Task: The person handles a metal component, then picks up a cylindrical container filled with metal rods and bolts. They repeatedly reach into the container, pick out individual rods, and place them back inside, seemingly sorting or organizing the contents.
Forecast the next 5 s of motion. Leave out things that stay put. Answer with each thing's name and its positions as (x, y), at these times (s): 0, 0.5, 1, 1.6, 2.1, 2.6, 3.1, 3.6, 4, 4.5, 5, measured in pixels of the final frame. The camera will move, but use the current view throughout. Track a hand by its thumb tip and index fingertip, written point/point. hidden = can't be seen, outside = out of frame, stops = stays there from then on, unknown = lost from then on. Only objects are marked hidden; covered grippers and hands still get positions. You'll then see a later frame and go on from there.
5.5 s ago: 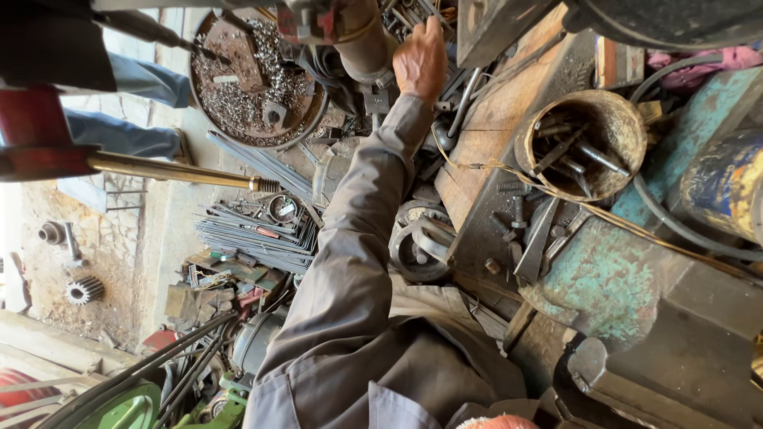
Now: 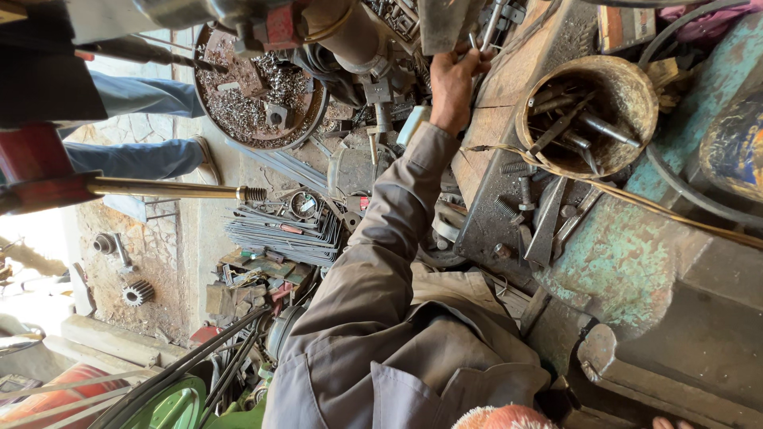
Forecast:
rusty yellow cylindrical container: (588, 117) (588, 117) (588, 117) (588, 117) (588, 117) (588, 117) (568, 155) (426, 323) outside outside outside
bunch of metal rods and drill bits: (575, 122) (575, 122) (575, 122) (575, 122) (575, 122) (575, 122) (564, 157) (426, 328) outside outside outside
left hand: (474, 45)/(471, 32) (405, 1)/outside unknown

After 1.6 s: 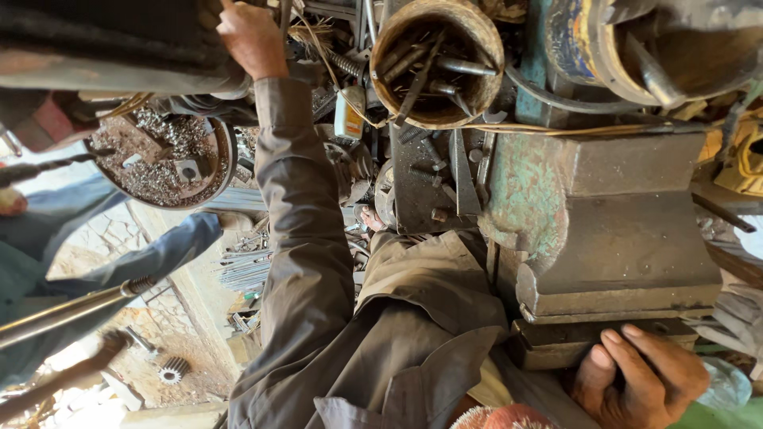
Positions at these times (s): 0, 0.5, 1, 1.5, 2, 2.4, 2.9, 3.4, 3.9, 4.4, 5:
rusty yellow cylindrical container: (436, 64) (436, 64) (436, 64) (427, 112) (363, 318) outside outside outside outside outside outside
bunch of metal rods and drill bits: (432, 74) (432, 74) (432, 74) (425, 116) (365, 324) outside outside outside outside outside outside
left hand: outside outside (397, 33)/outside (372, 91)/(372, 71) (311, 332)/(296, 295) outside/(352, 417) outside outside outside outside outside
right hand: (598, 341)/(609, 337) (605, 343)/(616, 338) (617, 350)/(627, 346) (631, 392)/(641, 379) outside outside outside outside outside outside outside

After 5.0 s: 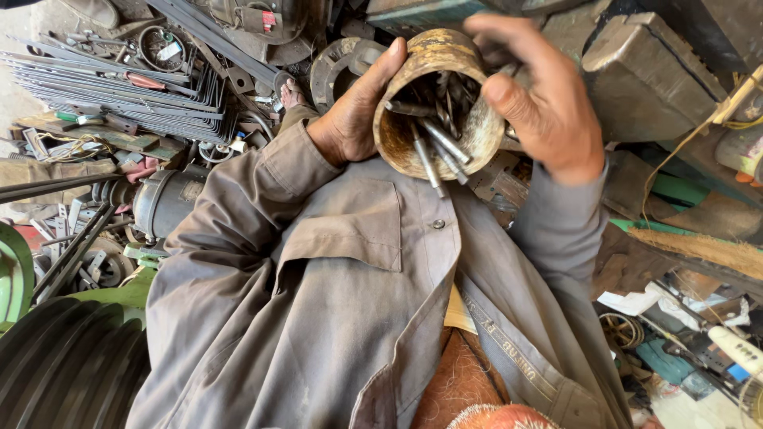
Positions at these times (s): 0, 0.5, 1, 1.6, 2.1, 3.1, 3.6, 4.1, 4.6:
rusty yellow cylindrical container: (439, 105) (440, 76) (438, 78) (435, 91) (432, 91) (439, 90) (443, 77) (430, 71) (433, 45)
bunch of metal rods and drill bits: (438, 129) (428, 113) (426, 109) (424, 114) (430, 114) (428, 117) (416, 122) (412, 102) hidden
left hand: (394, 42)/(454, 66) (393, 32)/(442, 43) (384, 36)/(435, 52) (380, 32)/(442, 52) (377, 30)/(444, 48) (381, 28)/(447, 44) (392, 36)/(438, 49) (372, 18)/(429, 34) (384, 3)/(425, 15)
right hand: (499, 94)/(488, 26) (410, 127)/(450, 53) (415, 132)/(419, 100) (434, 159)/(424, 137) (445, 195)/(452, 160) (484, 169)/(503, 136) (408, 114)/(432, 60) (413, 147)/(410, 107) (406, 85)/(398, 52)

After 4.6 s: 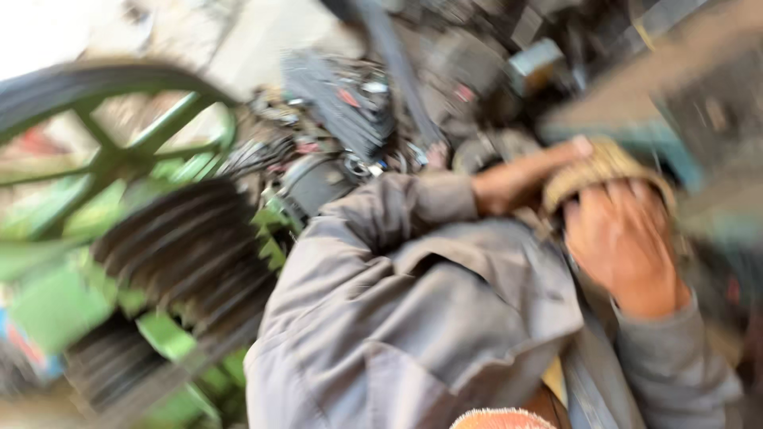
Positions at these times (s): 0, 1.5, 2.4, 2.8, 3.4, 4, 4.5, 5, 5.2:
rusty yellow cylindrical container: (606, 191) (575, 107) (581, 73) (581, 85) (573, 129) (609, 199) (618, 220) (621, 225) (619, 228)
bunch of metal rods and drill bits: hidden hidden hidden (576, 126) (543, 155) (576, 216) (591, 235) (593, 250) (592, 255)
left hand: (581, 145)/(609, 166) (543, 73)/(579, 98) (551, 40)/(581, 67) (546, 46)/(582, 76) (529, 81)/(574, 100) (570, 126)/(621, 155) (585, 144)/(637, 179) (590, 149)/(646, 191) (592, 149)/(649, 190)
right hand: (567, 207)/(575, 181) (547, 117)/(564, 106) (557, 80)/(579, 72) (549, 92)/(561, 78) (551, 179)/(549, 155) (573, 244)/(584, 217) (577, 265)/(585, 235) (594, 276)/(611, 255) (682, 276)/(705, 258)

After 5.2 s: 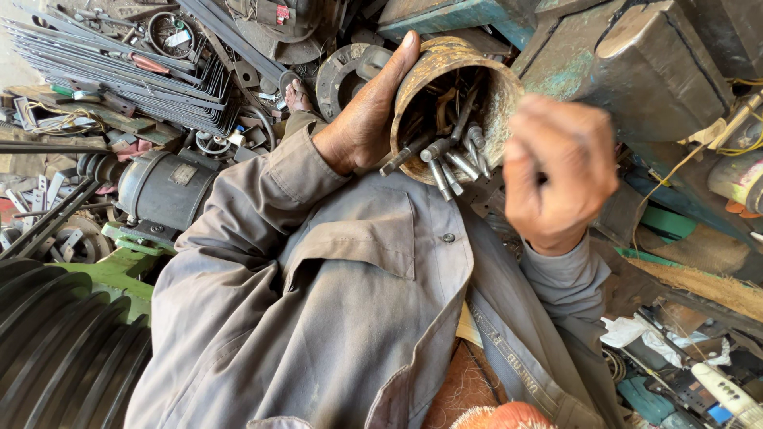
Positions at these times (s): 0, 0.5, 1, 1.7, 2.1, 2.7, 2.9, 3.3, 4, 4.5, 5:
rusty yellow cylindrical container: (457, 108) (464, 117) (467, 127) (482, 98) (503, 99) (468, 92) (473, 109) (498, 123) (476, 128) (472, 126) (541, 75)
bunch of metal rods and drill bits: (446, 143) (444, 149) (436, 157) (407, 107) (425, 101) (433, 104) (448, 119) (442, 163) (444, 138) (430, 136) (452, 88)
left hand: (407, 39)/(468, 62) (426, 46)/(487, 82) (429, 54)/(470, 89) (373, 33)/(425, 55) (367, 11)/(438, 44) (360, 5)/(429, 36) (371, 18)/(441, 54) (402, 29)/(469, 80) (398, 43)/(454, 79) (395, 42)/(452, 76) (398, 63)/(422, 27)
right hand: (507, 135)/(516, 113) (525, 112)/(528, 94) (496, 121)/(505, 88) (471, 123)/(470, 75) (476, 112)/(518, 57) (444, 162)/(452, 144) (448, 212)/(450, 167) (457, 168)/(443, 136) (482, 160)/(465, 140) (510, 139)/(529, 100) (495, 82)/(500, 49)

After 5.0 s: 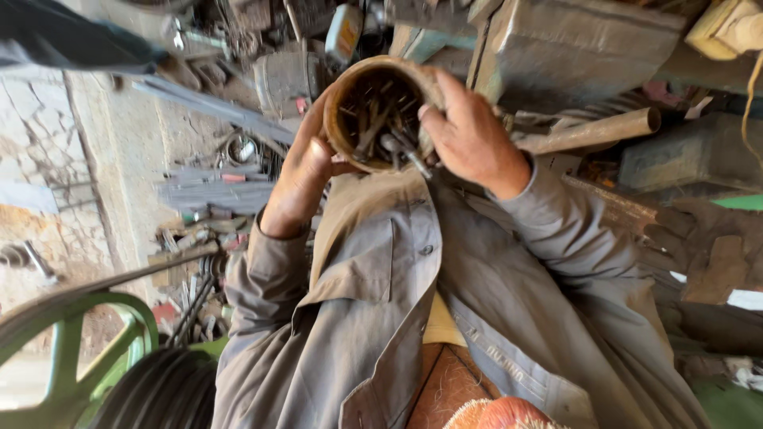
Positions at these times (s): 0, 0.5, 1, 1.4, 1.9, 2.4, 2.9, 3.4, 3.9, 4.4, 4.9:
rusty yellow cylindrical container: (384, 114) outside outside outside outside outside outside outside outside hidden hidden
blue and yellow cylindrical container: hidden hidden outside outside outside outside outside outside outside outside (424, 143)
bunch of metal rods and drill bits: (384, 129) outside outside outside outside outside hidden hidden hidden hidden hidden
left hand: (317, 135)/(345, 94) outside outside outside outside outside outside outside outside (350, 64)/outside (376, 177)/(348, 110)
right hand: (422, 108)/(416, 80) outside outside outside outside outside outside outside outside (598, 41)/(613, 12) (513, 212)/(529, 112)

